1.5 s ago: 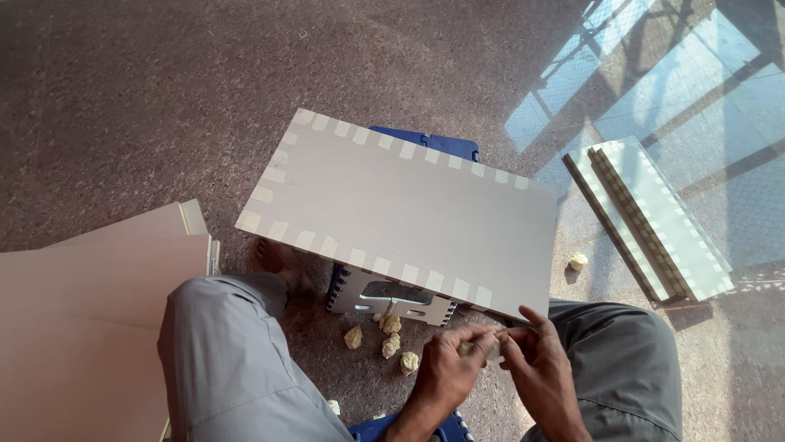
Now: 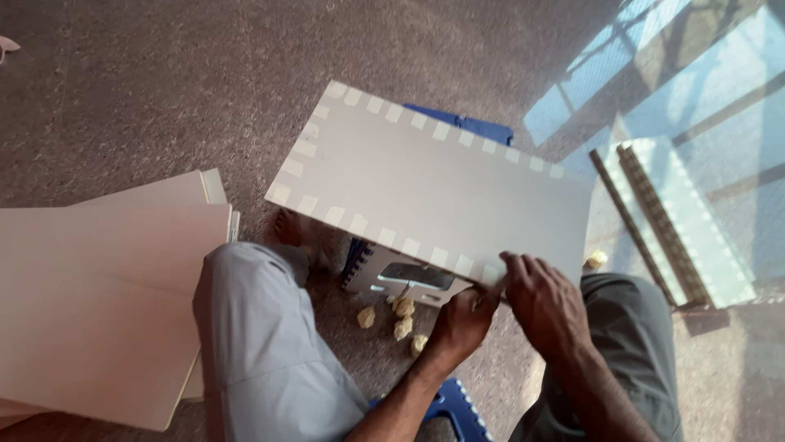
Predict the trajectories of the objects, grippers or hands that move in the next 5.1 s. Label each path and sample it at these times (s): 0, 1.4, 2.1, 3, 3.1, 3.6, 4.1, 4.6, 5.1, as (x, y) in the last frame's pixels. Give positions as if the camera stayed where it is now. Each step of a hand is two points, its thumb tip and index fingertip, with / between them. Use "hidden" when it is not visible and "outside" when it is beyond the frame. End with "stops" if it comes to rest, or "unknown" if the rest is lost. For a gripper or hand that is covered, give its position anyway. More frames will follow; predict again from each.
crumpled wad of masking tape: hidden hidden (423, 330) (433, 304) (432, 304) hidden hidden hidden hidden
left hand: (498, 288)/(496, 308) (477, 292)/(485, 296) (432, 313)/(436, 299) (440, 262)/(447, 270) (443, 262)/(450, 271) (489, 282)/(489, 285) (477, 272)/(469, 286) (441, 325)/(440, 317) (459, 319)/(464, 303)
right hand: (509, 288)/(511, 258) (492, 271)/(515, 244) (504, 272)/(529, 235) (513, 277)/(537, 241) (505, 280)/(533, 255) (503, 292)/(526, 261) (492, 268)/(509, 240) (494, 265)/(518, 237) (502, 260)/(516, 237)

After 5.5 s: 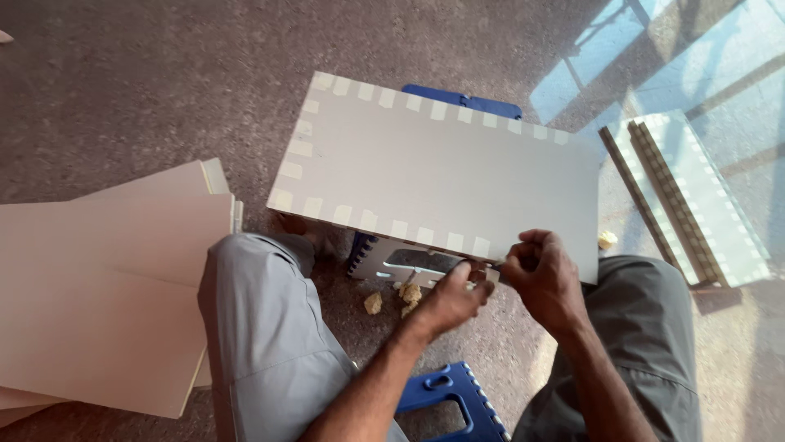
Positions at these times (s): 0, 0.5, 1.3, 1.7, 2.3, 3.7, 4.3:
crumpled wad of masking tape: hidden hidden (421, 282) (440, 287) (454, 299) (467, 295) (480, 273)
left hand: (487, 289)/(483, 287) (479, 269)/(487, 270) (424, 269)/(430, 246) (442, 279)/(451, 266) (450, 274)/(464, 277) (467, 247)/(487, 272) (484, 261)/(479, 270)
right hand: (511, 261)/(526, 242) (495, 314)/(497, 293) (515, 259)/(499, 255) (502, 276)/(516, 263) (497, 251)/(515, 224) (507, 253)/(525, 228) (504, 266)/(518, 246)

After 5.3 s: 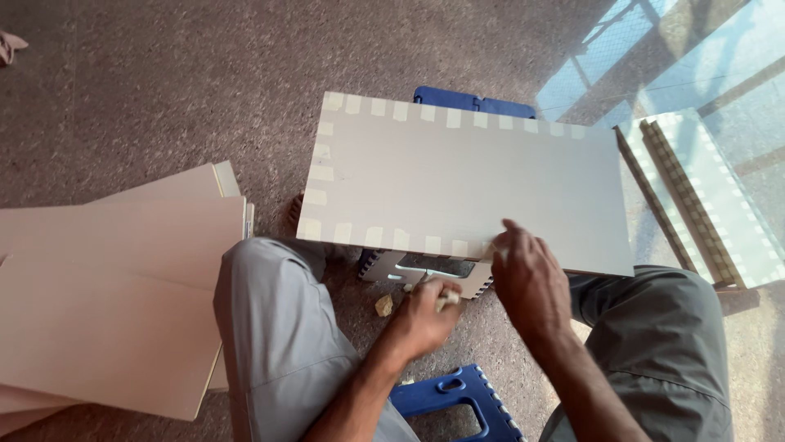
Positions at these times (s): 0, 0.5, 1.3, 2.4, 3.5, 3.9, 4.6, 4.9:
crumpled wad of masking tape: (448, 298) (465, 296) hidden (457, 304) (478, 307) (475, 312) (469, 322) (455, 300)
left hand: (455, 306)/(457, 297) (474, 262)/(489, 274) (457, 279)/(453, 272) (461, 283)/(464, 265) (478, 272)/(481, 284) (466, 262)/(460, 259) (457, 329)/(451, 326) (454, 304)/(443, 302)
right hand: (498, 251)/(508, 224) (497, 274)/(514, 264) (464, 270)/(475, 239) (484, 261)/(493, 210) (495, 291)/(506, 262) (477, 281)/(497, 234) (460, 261)/(481, 210) (467, 256)/(477, 233)

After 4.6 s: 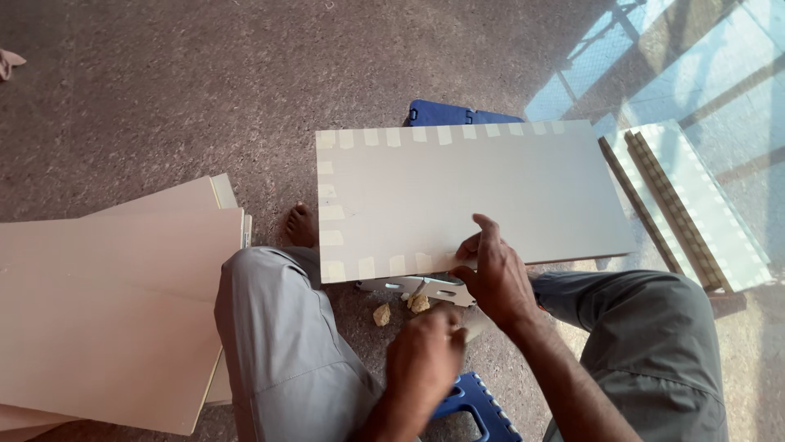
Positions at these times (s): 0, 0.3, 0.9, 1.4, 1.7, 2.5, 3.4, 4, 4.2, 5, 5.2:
crumpled wad of masking tape: (469, 324) (454, 303) (441, 324) (457, 329) (467, 309) (452, 326) (441, 353) (428, 334) (427, 334) (451, 327) (438, 338)
left hand: (458, 332)/(452, 329) (454, 307)/(443, 306) (441, 304)/(443, 294) (466, 297)/(467, 303) (469, 302)/(463, 299) (440, 298)/(435, 294) (430, 320)/(441, 313) (421, 303)/(433, 306) (420, 308)/(433, 312) (434, 304)/(433, 298) (421, 307)/(426, 303)
right hand: (459, 266)/(478, 216) (466, 259)/(475, 237) (462, 263)/(468, 256) (485, 313)/(490, 308) (467, 357)/(467, 324) (447, 305)/(448, 280) (430, 290)/(421, 244) (446, 276)/(440, 274) (450, 305)/(447, 294) (460, 354)/(455, 324) (471, 329)/(475, 295)

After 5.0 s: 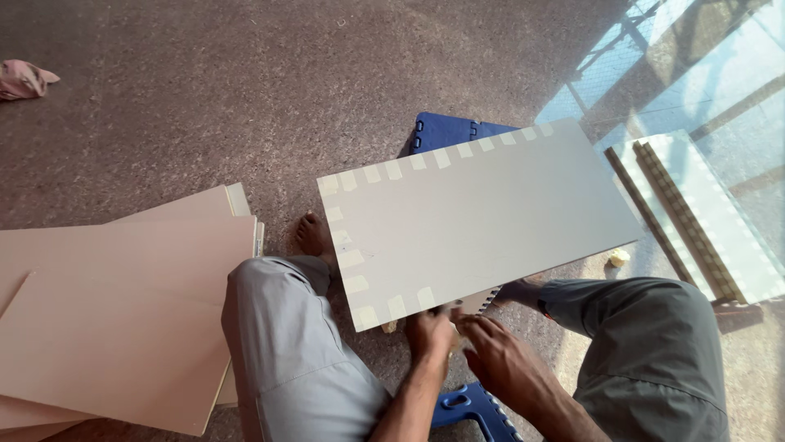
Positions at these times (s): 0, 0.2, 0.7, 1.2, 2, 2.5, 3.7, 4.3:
grey board with taped edges: (472, 217) (472, 217) (474, 208) (476, 204) (474, 204) (471, 207) (480, 205) (483, 205)
crumpled wad of masking tape: (455, 331) (442, 342) (426, 345) (397, 324) (404, 325) (416, 330) (427, 336) hidden
left hand: (438, 309)/(437, 303) (426, 312)/(430, 308) (408, 324)/(416, 328) (382, 296)/(398, 298) (381, 281)/(397, 284) (392, 291)/(412, 297) (425, 298)/(424, 300) (408, 311)/(410, 307)
right hand: (463, 357)/(458, 327) (473, 331)/(478, 298) (478, 280)/(475, 275) (419, 291)/(426, 253) (418, 285)/(422, 244) (432, 275)/(431, 258) (448, 330)/(440, 324) (453, 311)/(452, 293)

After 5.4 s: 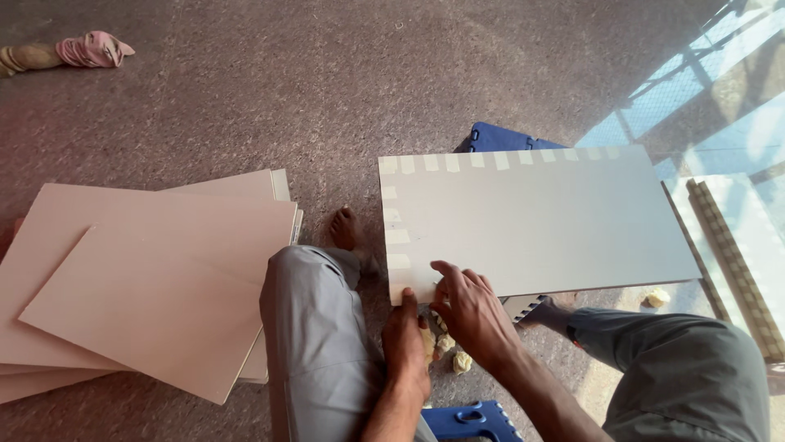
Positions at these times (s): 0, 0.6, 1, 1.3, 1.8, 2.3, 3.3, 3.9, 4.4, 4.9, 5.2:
crumpled wad of masking tape: (426, 340) (436, 351) (443, 349) (444, 348) (443, 376) (430, 369) (452, 409) (449, 395) (448, 385) (389, 336) (413, 352)
left hand: (405, 293)/(426, 314) (415, 300)/(436, 312) (433, 306)/(442, 329) (440, 320)/(441, 320) (430, 349)/(426, 332) (415, 344)/(412, 313) (441, 366)/(445, 352) (439, 351)/(451, 362) (445, 359)/(446, 355) (391, 312)/(395, 307) (416, 327)/(420, 324)
right hand: (436, 303)/(439, 263) (452, 287)/(448, 283) (455, 344)/(455, 338) (456, 353)/(453, 341) (427, 328)/(428, 274) (427, 312)/(432, 276) (445, 326)/(434, 285) (472, 367)/(468, 359) (495, 391)/(497, 385) (462, 328)/(506, 314) (499, 335)/(528, 302)

